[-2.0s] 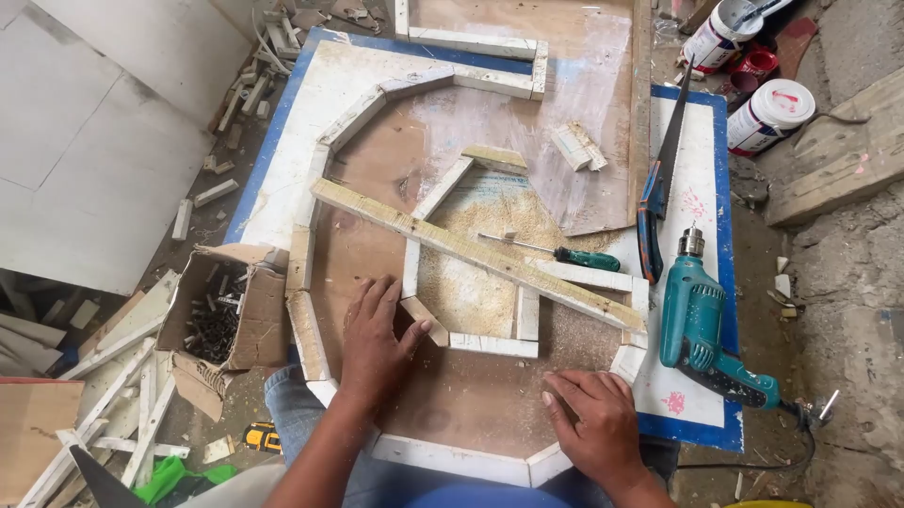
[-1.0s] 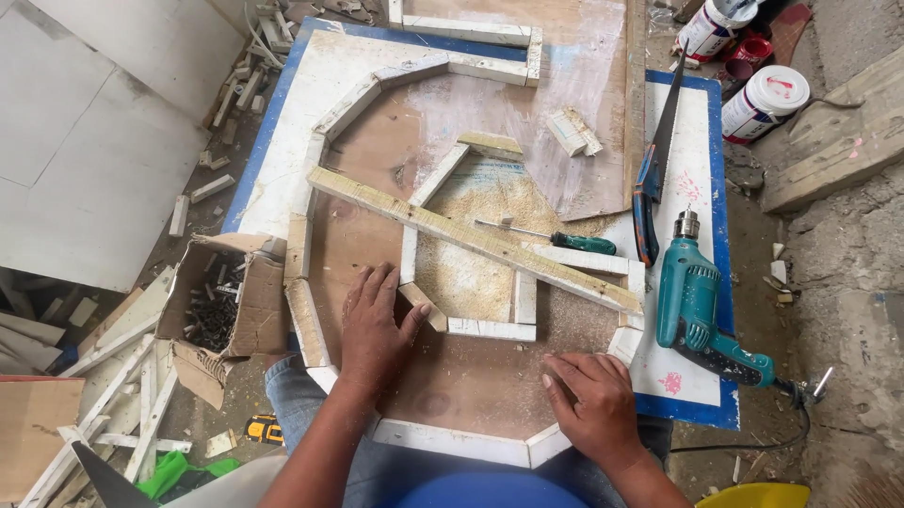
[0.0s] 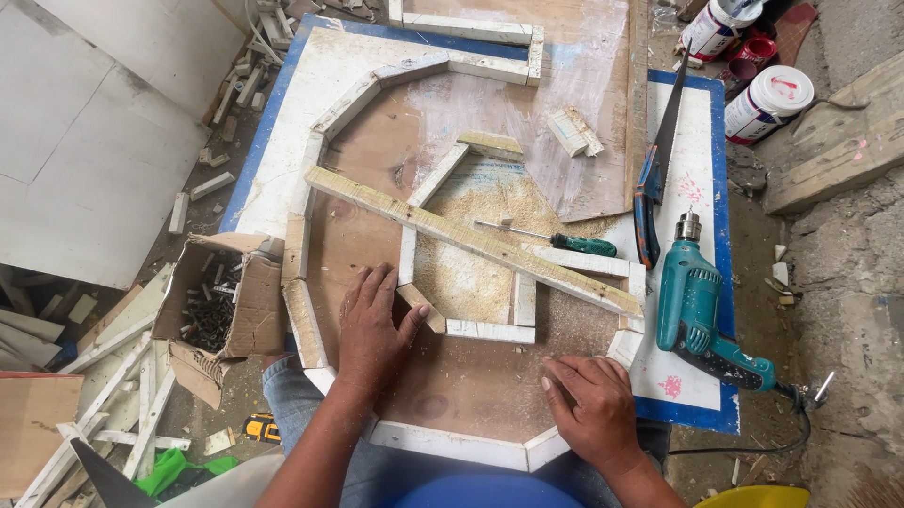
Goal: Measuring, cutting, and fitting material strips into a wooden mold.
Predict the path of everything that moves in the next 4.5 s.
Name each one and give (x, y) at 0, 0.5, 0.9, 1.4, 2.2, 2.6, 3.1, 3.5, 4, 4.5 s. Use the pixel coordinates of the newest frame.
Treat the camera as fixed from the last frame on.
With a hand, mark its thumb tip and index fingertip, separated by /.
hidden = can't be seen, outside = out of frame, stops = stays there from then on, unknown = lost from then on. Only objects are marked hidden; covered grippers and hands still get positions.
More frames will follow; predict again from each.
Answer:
long pale wooden strip: (472, 241) (472, 241) (472, 241) (472, 241) (472, 241) (472, 241) (472, 241) (472, 241) (473, 242) (476, 273)
right hand: (550, 379)/(546, 362) (548, 379)/(546, 360) (548, 379)/(546, 360) (548, 378)/(545, 361) (548, 379)/(546, 361) (549, 379)/(546, 359) (548, 378)/(546, 360) (550, 363)/(549, 337) (522, 278)/(522, 249) (519, 310)/(515, 283)

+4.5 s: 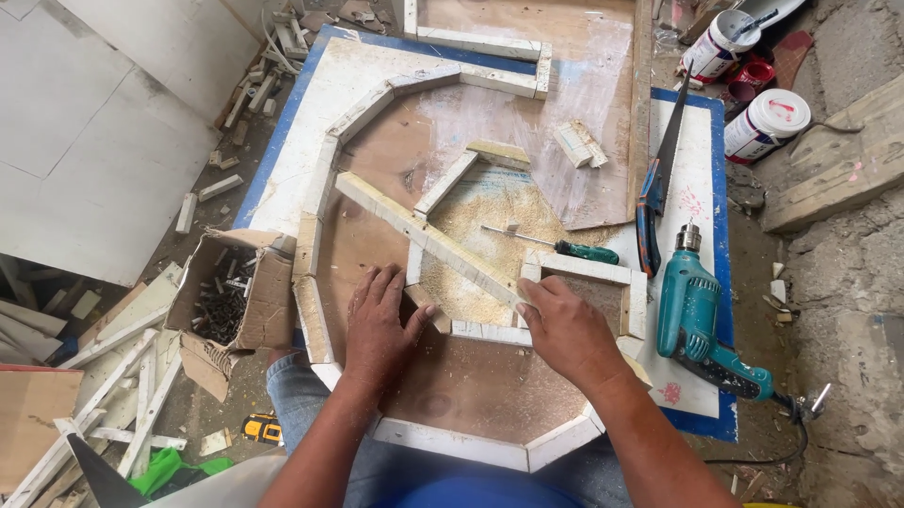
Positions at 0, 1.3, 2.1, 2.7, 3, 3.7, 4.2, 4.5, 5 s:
long pale wooden strip: (483, 275) (467, 281) (467, 281) (468, 281) (468, 280) (456, 287) (439, 283) stops
left hand: (435, 309)/(403, 272) (433, 309)/(403, 273) (435, 309)/(404, 272) (434, 309)/(403, 273) (435, 309)/(403, 273) (416, 274)/(404, 252) (406, 256)/(404, 251) (405, 259)/(407, 240) (393, 245)/(391, 237)
right hand: (524, 312)/(521, 287) (494, 310)/(493, 308) (488, 307)/(498, 308) (491, 301)/(499, 309) (491, 299)/(500, 308) (507, 338)/(507, 322) (559, 391)/(559, 339) (563, 399)/(562, 362) (557, 412)/(556, 393)

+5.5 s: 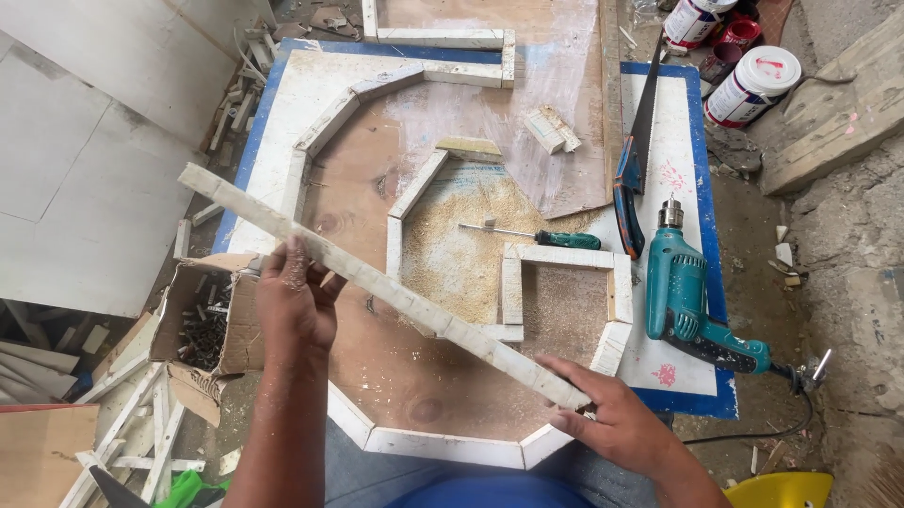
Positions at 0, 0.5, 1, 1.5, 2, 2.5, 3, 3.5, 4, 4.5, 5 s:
long pale wooden strip: (384, 288) (382, 292) (381, 281) (375, 258) (359, 260) (335, 248) (346, 258) (337, 259) stops
left hand: (294, 236)/(297, 239) (290, 235)/(313, 235) (347, 249)/(349, 237) (355, 249)/(341, 219) (352, 251)/(337, 225) (355, 256)/(320, 229) (340, 260)/(307, 227) (343, 260)/(325, 228) (333, 263)/(322, 237) stops
right hand: (549, 413)/(536, 357) (582, 419)/(538, 364) (551, 424)/(526, 362) (560, 394)/(546, 358) (559, 387)/(545, 363) (548, 378)/(544, 371) (548, 380)/(532, 364) (530, 402)/(521, 374) (534, 398)/(516, 371) (537, 406)/(508, 387) (535, 398)/(518, 377)

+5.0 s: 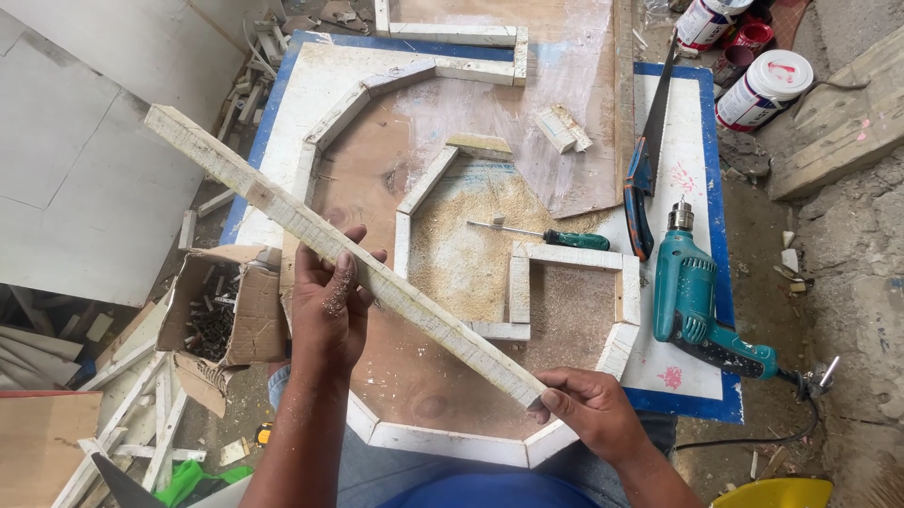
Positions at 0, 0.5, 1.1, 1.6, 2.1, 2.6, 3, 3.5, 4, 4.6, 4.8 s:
long pale wooden strip: (347, 254) (346, 259) (340, 267) (318, 268) (319, 269) (334, 266) (357, 267) (392, 269) (403, 271) stops
left hand: (349, 256)/(336, 232) (341, 255)/(330, 236) (320, 253)/(292, 250) (337, 247)/(299, 246) (337, 243)/(301, 242) (354, 255)/(315, 232) (372, 254)/(342, 234) (408, 275)/(385, 252) (397, 263)/(401, 245) (404, 271)/(390, 245) (404, 270)/(391, 245)
right hand: (543, 396)/(525, 375) (559, 379)/(538, 366) (551, 361)/(543, 327) (555, 351)/(541, 332) (553, 353)/(544, 326) (553, 367)/(549, 322) (560, 387)/(550, 332) (561, 391)/(541, 359) (534, 406)/(524, 364) (526, 399)/(523, 386) (526, 399)/(521, 377)

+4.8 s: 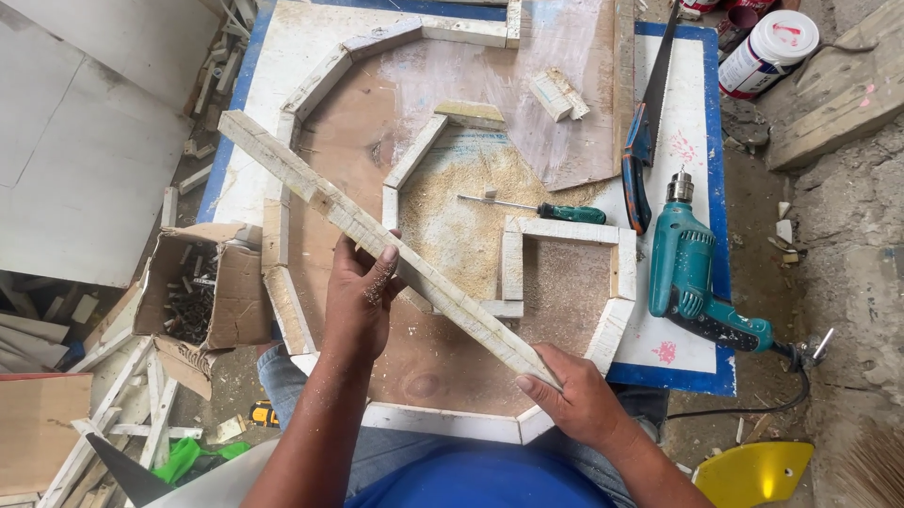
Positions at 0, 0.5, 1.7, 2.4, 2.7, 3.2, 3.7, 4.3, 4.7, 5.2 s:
long pale wooden strip: (391, 251) (389, 250) (387, 256) (413, 257) (411, 257) (402, 261) (398, 252) (360, 229) (352, 230) (472, 193)
left hand: (391, 249)/(377, 223) (385, 242)/(370, 224) (368, 250)/(365, 224) (416, 268)/(396, 236) (424, 272)/(408, 251) (435, 276)/(420, 264) (431, 277)/(420, 264) (402, 294)/(393, 246) (389, 250)/(369, 216) (469, 235)/(467, 202)
right hand: (519, 380)/(514, 356) (516, 387)/(516, 351) (515, 404)/(514, 346) (516, 398)/(523, 339) (515, 395)/(520, 337) (513, 389)/(515, 332) (534, 375)/(525, 338) (509, 394)/(506, 344) (893, 312)/(803, 258) (693, 262)/(654, 240)

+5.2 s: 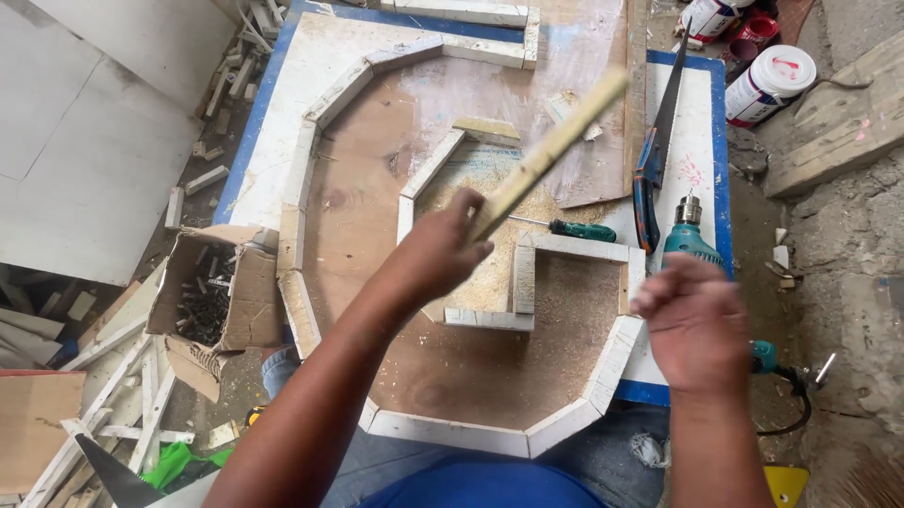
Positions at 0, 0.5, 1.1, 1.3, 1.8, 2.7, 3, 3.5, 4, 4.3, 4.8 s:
long pale wooden strip: (494, 209) (482, 276) (404, 248) (405, 273) (328, 248) stops
left hand: (490, 249)/(488, 217) (478, 296)/(498, 277) (411, 272)/(367, 239) (410, 264)/(376, 241) (352, 239)/(303, 219) (391, 230)/(356, 192) (453, 180)/(435, 141) (466, 142)/(487, 111) (460, 140)/(485, 115) stops
right hand: (712, 285)/(674, 262) (532, 311)/(528, 269) (454, 329)/(447, 274) (411, 342)/(428, 277) (459, 360)/(450, 317) (539, 382)/(533, 352) (534, 377)/(529, 357) (539, 374)/(532, 357) stops

